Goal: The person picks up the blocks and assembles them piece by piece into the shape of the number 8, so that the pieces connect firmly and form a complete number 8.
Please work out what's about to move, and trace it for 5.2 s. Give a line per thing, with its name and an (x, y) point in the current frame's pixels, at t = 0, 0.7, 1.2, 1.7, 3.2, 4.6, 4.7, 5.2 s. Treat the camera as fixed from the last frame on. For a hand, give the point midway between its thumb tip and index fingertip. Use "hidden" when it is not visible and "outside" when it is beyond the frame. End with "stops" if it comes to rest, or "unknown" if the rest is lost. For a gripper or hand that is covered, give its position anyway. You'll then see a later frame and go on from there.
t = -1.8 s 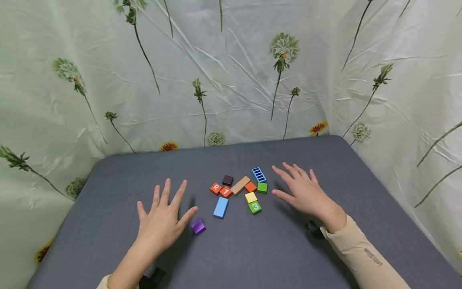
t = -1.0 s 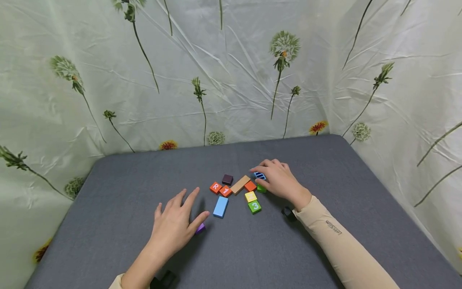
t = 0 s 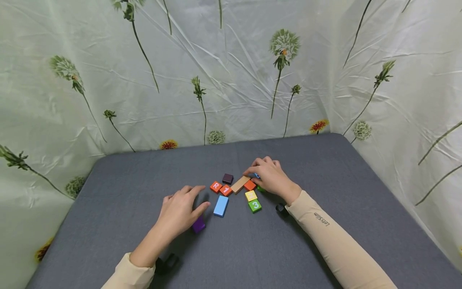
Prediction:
red block with letter R: (216, 186) (216, 186) (216, 187) (217, 186) (220, 183) (234, 187) stops
long natural wood block: (240, 184) (240, 184) (240, 184) (240, 185) (242, 193) (245, 196) stops
green block with number 3: (255, 206) (255, 206) (255, 205) (256, 207) (259, 219) (261, 224) stops
plain orange square block: (250, 185) (248, 186) (249, 187) (248, 189) (249, 200) (251, 204) stops
yellow square block: (250, 195) (250, 196) (251, 197) (251, 197) (251, 209) (253, 214) stops
left hand: (204, 196) (210, 189) (212, 186) (213, 187) (216, 185) (230, 191) stops
right hand: (246, 179) (246, 180) (247, 180) (248, 181) (250, 193) (253, 198) stops

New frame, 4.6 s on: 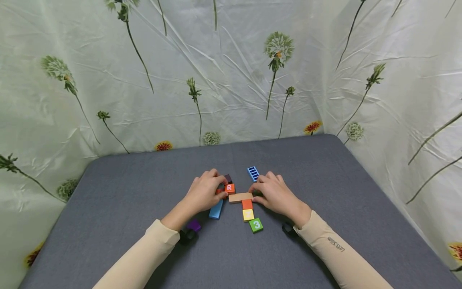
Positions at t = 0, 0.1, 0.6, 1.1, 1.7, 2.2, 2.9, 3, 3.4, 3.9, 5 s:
red block with letter R: (230, 188) (230, 188) (226, 188) (220, 189) stops
left hand: (225, 192) (225, 192) (222, 192) (215, 193) (219, 194) stops

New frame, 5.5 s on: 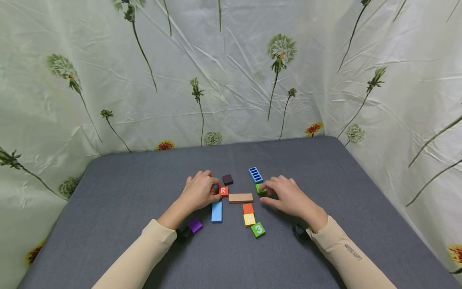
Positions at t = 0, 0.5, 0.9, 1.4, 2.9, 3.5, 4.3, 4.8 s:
green block with number 3: (258, 230) (258, 230) (258, 230) (258, 230) (258, 229) (262, 222) (259, 192) (253, 187)
right hand: (258, 199) (258, 228) (258, 234) (258, 235) (259, 233) (264, 226) (260, 197) (254, 189)

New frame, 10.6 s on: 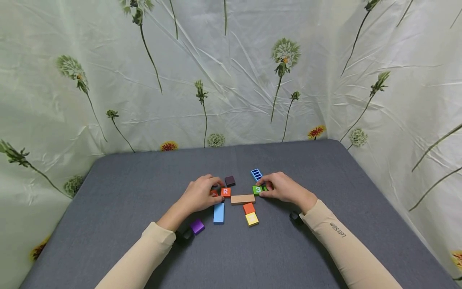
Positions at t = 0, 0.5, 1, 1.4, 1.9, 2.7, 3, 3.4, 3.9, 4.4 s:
red block with number 1: hidden (212, 193) (212, 197) (211, 199) (209, 200) (208, 203) (214, 201) (223, 204) (232, 210) (234, 213)
left hand: (221, 194) (216, 195) (213, 198) (214, 201) (208, 203) (203, 206) (208, 205) (217, 208) (227, 215) (230, 218)

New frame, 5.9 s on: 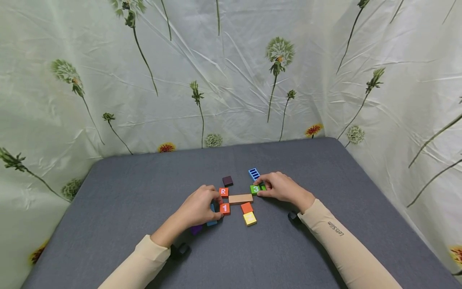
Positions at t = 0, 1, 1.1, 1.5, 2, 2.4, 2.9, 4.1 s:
left hand: (219, 213) (218, 213) (218, 213) (218, 213) (219, 213) (219, 211) (218, 194) (221, 206)

